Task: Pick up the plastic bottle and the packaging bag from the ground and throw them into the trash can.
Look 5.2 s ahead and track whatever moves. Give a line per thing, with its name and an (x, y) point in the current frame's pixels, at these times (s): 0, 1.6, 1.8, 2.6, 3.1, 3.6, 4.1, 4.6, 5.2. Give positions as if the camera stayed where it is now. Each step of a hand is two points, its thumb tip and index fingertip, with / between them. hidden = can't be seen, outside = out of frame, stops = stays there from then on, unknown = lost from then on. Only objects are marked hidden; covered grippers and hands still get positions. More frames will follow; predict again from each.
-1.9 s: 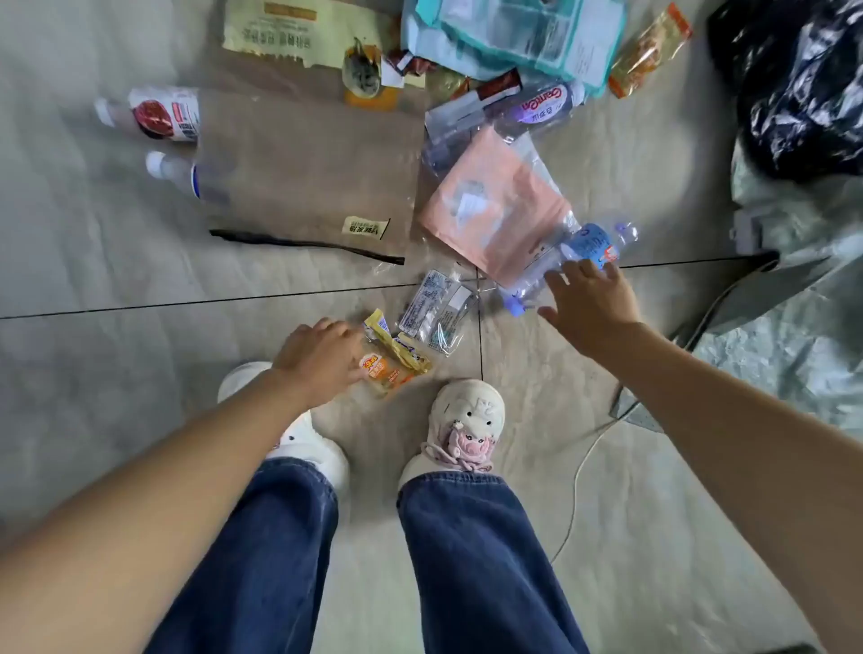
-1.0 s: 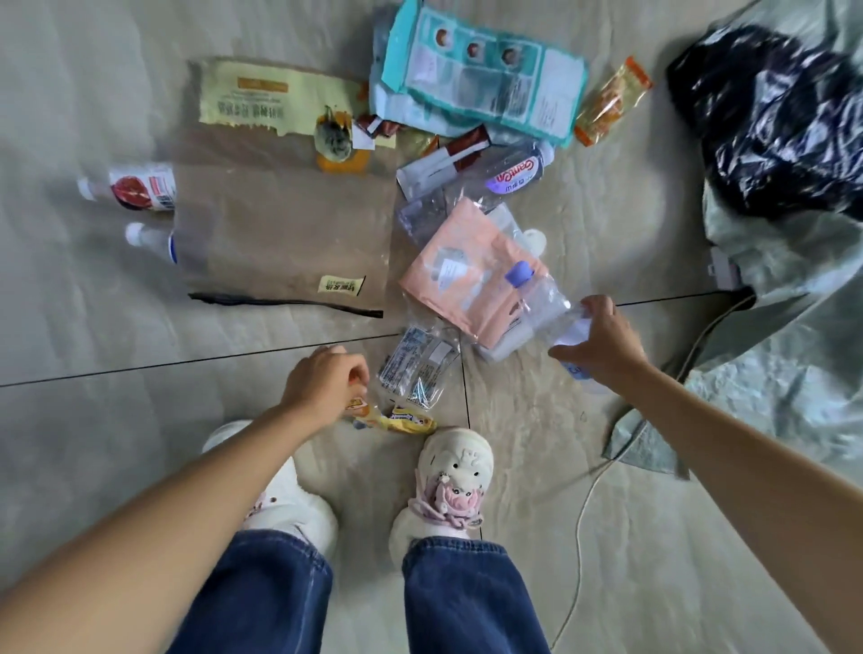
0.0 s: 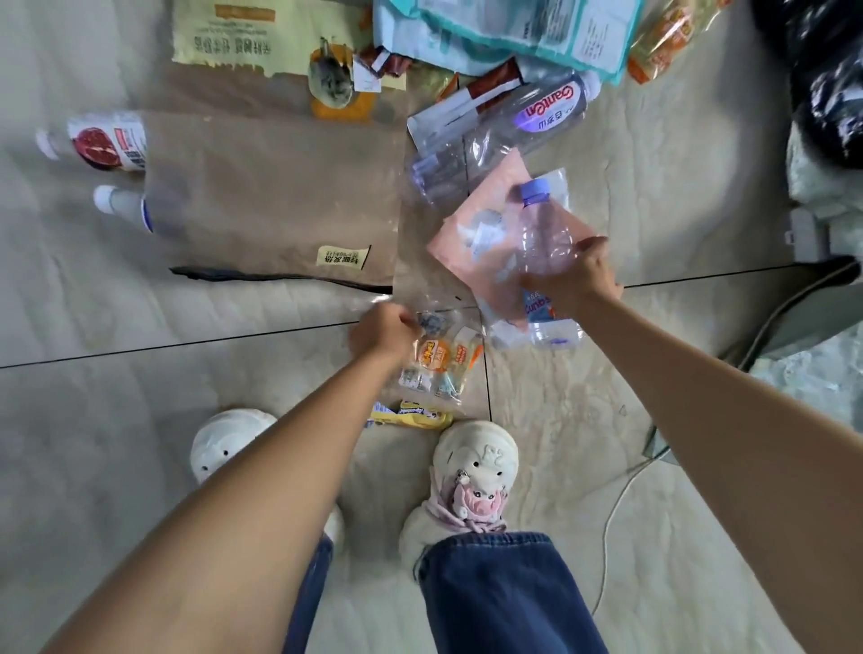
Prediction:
clear bottle with blue cap: (546, 263) (575, 373) (579, 367) (574, 336) (592, 333) (731, 9) hidden hidden hidden
pink and white packaging bag: (496, 240) (516, 366) (518, 359) (512, 324) (522, 312) outside hidden hidden hidden
bunch of clear, orange and yellow wrappers: (434, 361) hidden (414, 385) (431, 360) (420, 362) (138, 114) hidden hidden hidden
right hand: (508, 277)/(580, 251) (540, 376)/(588, 364) (544, 370)/(594, 354) (541, 342)/(584, 325) (558, 341)/(595, 312) outside unknown

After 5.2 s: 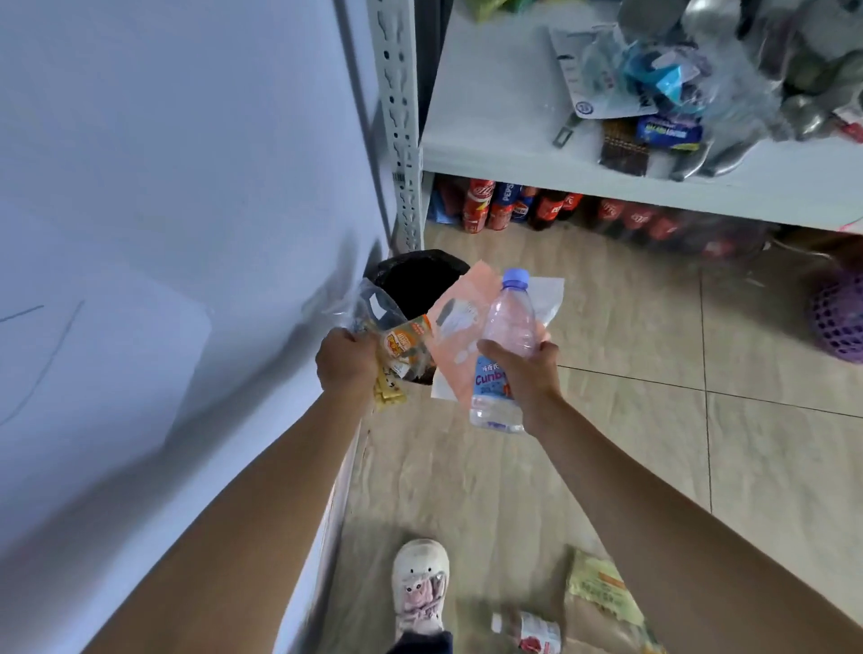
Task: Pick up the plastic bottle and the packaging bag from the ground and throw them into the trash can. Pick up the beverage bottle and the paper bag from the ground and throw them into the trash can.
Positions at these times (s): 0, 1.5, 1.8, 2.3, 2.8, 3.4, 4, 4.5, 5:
clear bottle with blue cap: (506, 351) (432, 303) hidden hidden hidden hidden hidden hidden hidden
pink and white packaging bag: (462, 328) (441, 323) stops
beverage bottle with red and white label: (534, 631) (534, 631) (534, 631) (534, 631) (534, 631) (536, 631) (558, 625) (622, 599) (452, 367)
brown paper bag with yellow top: (604, 614) (604, 614) (604, 614) (604, 614) (604, 614) (615, 645) outside (702, 563) (596, 418)
left hand: (369, 330)/(363, 341) (410, 324)/(411, 321) (485, 379)/(473, 374) (636, 636)/(608, 582) outside (522, 651)/(523, 602) (552, 650)/(526, 601) (627, 631)/(566, 566) (468, 383)/(422, 386)
right hand: (476, 343)/(519, 343) (486, 342)/(487, 328) (564, 390)/(565, 360) (709, 645)/(705, 585) outside outside/(595, 636) outside outside (632, 384)/(641, 376)

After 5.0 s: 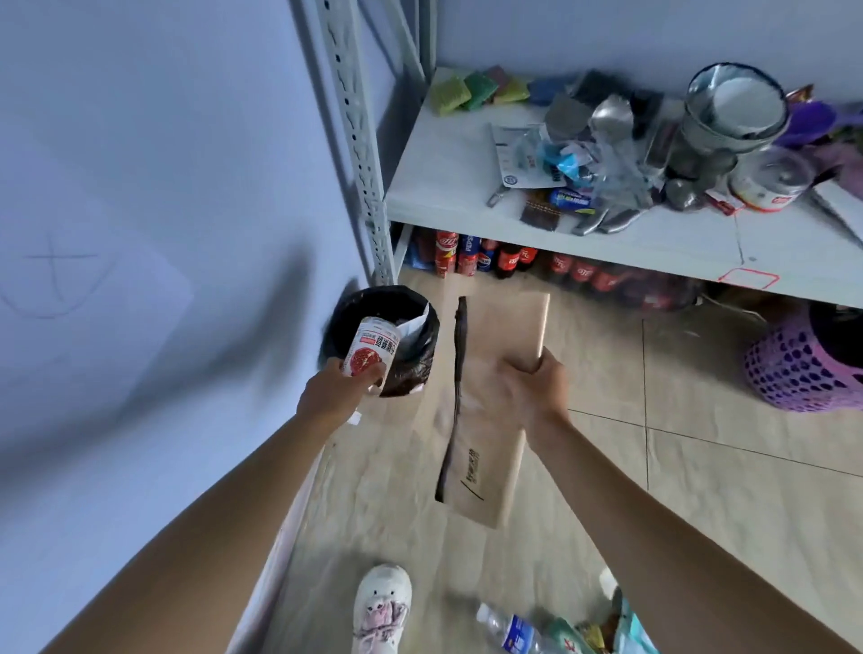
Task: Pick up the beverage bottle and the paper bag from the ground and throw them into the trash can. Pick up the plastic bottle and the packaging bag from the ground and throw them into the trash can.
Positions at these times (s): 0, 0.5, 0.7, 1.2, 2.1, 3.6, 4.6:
beverage bottle with red and white label: (371, 349) (338, 257) (344, 263) (343, 300) (365, 336) hidden hidden
brown paper bag with yellow top: (491, 405) (431, 266) (429, 277) (403, 305) stops
clear bottle with blue label and white cap: (519, 635) (519, 635) (519, 635) (519, 635) (519, 635) (511, 635) outside
teal mask packaging bags: (631, 631) (631, 631) (631, 631) (631, 631) (631, 631) (631, 631) outside
left hand: (382, 363)/(353, 369) (348, 265)/(328, 276) (353, 272)/(335, 282) (350, 311)/(329, 318) (414, 389)/(411, 379) outside/(543, 632) outside
right hand: (495, 363)/(504, 359) (430, 252)/(433, 249) (415, 286)/(421, 292) (417, 342)/(409, 339) (476, 387)/(484, 372) outside outside

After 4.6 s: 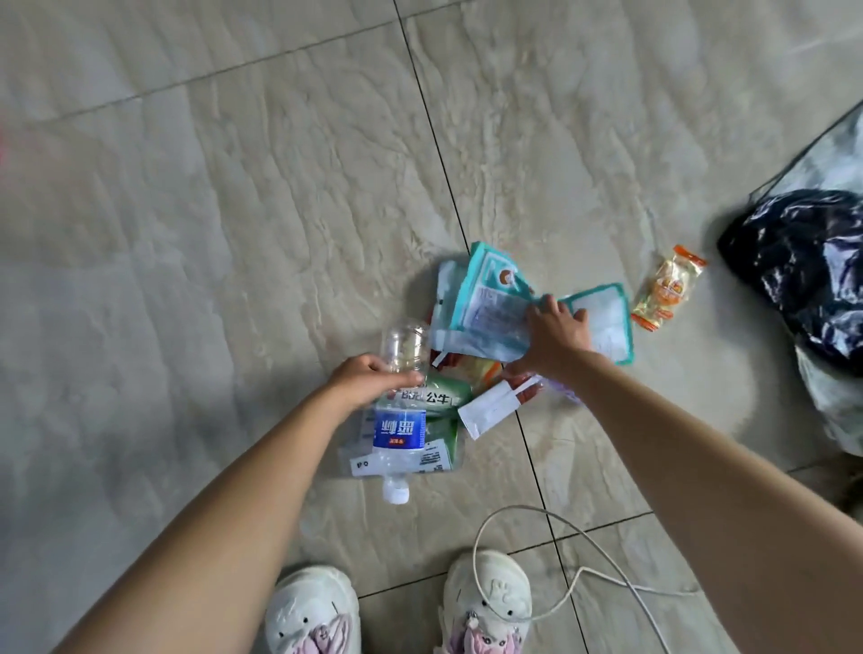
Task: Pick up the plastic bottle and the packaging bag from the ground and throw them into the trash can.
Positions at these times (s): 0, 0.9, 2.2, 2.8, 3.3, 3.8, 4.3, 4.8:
clear bottle with blue label and white cap: (402, 407) (304, 339) hidden hidden outside outside outside hidden
green and clear Bull package: (429, 418) (320, 354) hidden hidden outside outside outside hidden
clear Ganten bottle: (564, 387) (472, 427) hidden hidden outside outside outside outside
teal mask packaging bags: (526, 313) (479, 390) hidden hidden outside outside outside outside
left hand: (424, 376)/(393, 379) (302, 301)/(269, 309) unknown
right hand: (504, 374)/(527, 315) (458, 381)/(491, 396) unknown

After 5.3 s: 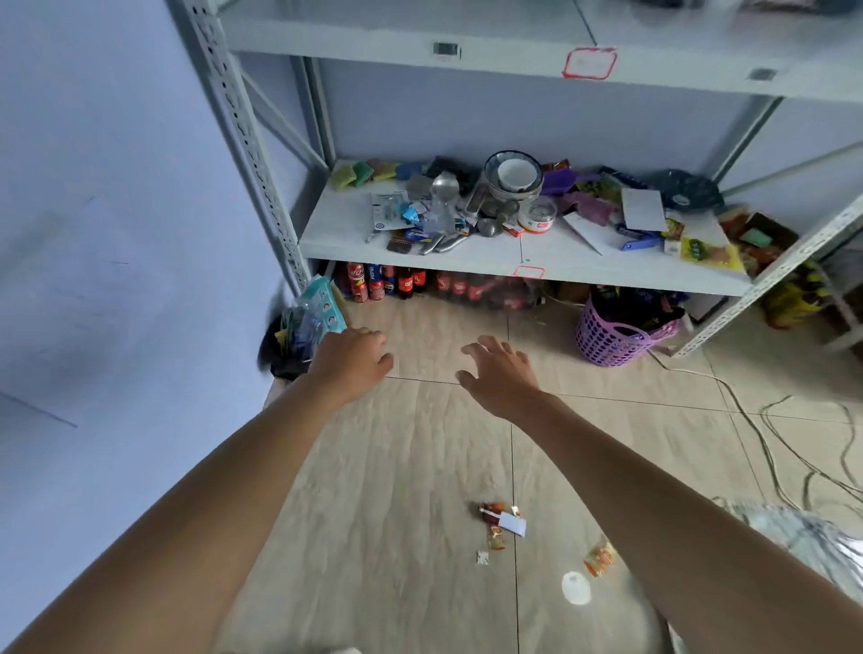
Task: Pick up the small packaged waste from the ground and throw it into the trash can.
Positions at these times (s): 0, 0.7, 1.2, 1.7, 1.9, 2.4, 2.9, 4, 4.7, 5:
white and brown sachets: (504, 519) (504, 519) (504, 519) (504, 519) (512, 526) (500, 528) (462, 524) (443, 524) (361, 454) (324, 402)
orange-edged snack wrapper: (600, 556) (600, 556) (600, 556) (600, 556) (603, 557) (589, 563) (504, 571) (507, 539) (443, 428) (391, 350)
small orange snack wrapper: (498, 537) (498, 537) (498, 537) (498, 537) (498, 537) (498, 537) (498, 533) (500, 529) (441, 418) (392, 342)
left hand: (391, 350)/(380, 340) (525, 523)/(510, 488) (561, 505)/(546, 488) (520, 526)/(516, 509) (516, 529)/(520, 512) (506, 533)/(499, 521) (477, 528)/(465, 533) (454, 526)/(445, 533) (370, 433)/(358, 444) (330, 376)/(319, 389)
right hand: (459, 369)/(463, 347) (586, 545)/(591, 500) (620, 524)/(617, 501) (598, 559)/(591, 537) (611, 570)/(597, 547) (598, 555)/(595, 553) (502, 569)/(499, 561) (506, 534)/(503, 519) (445, 425)/(443, 405) (393, 347)/(396, 327)

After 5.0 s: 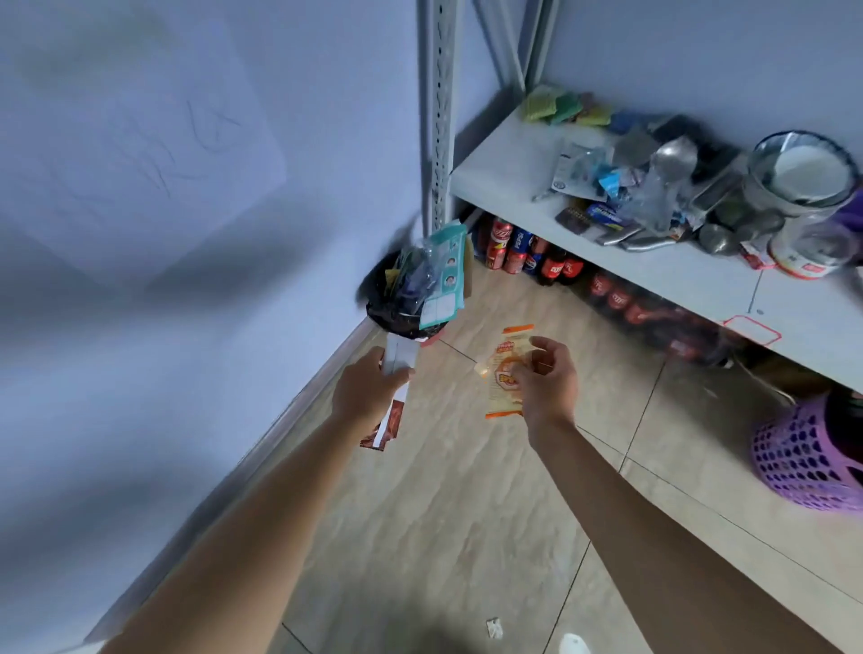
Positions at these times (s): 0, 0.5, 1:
white and brown sachets: (392, 387) (394, 288) (391, 276)
orange-edged snack wrapper: (508, 378) (470, 265) (437, 243)
small orange snack wrapper: (512, 357) (470, 224) (431, 214)
left hand: (410, 364)/(390, 374) (409, 265)/(393, 278) (399, 262)/(388, 269)
right hand: (511, 366)/(529, 338) (470, 257)/(481, 238) (436, 240)/(447, 234)

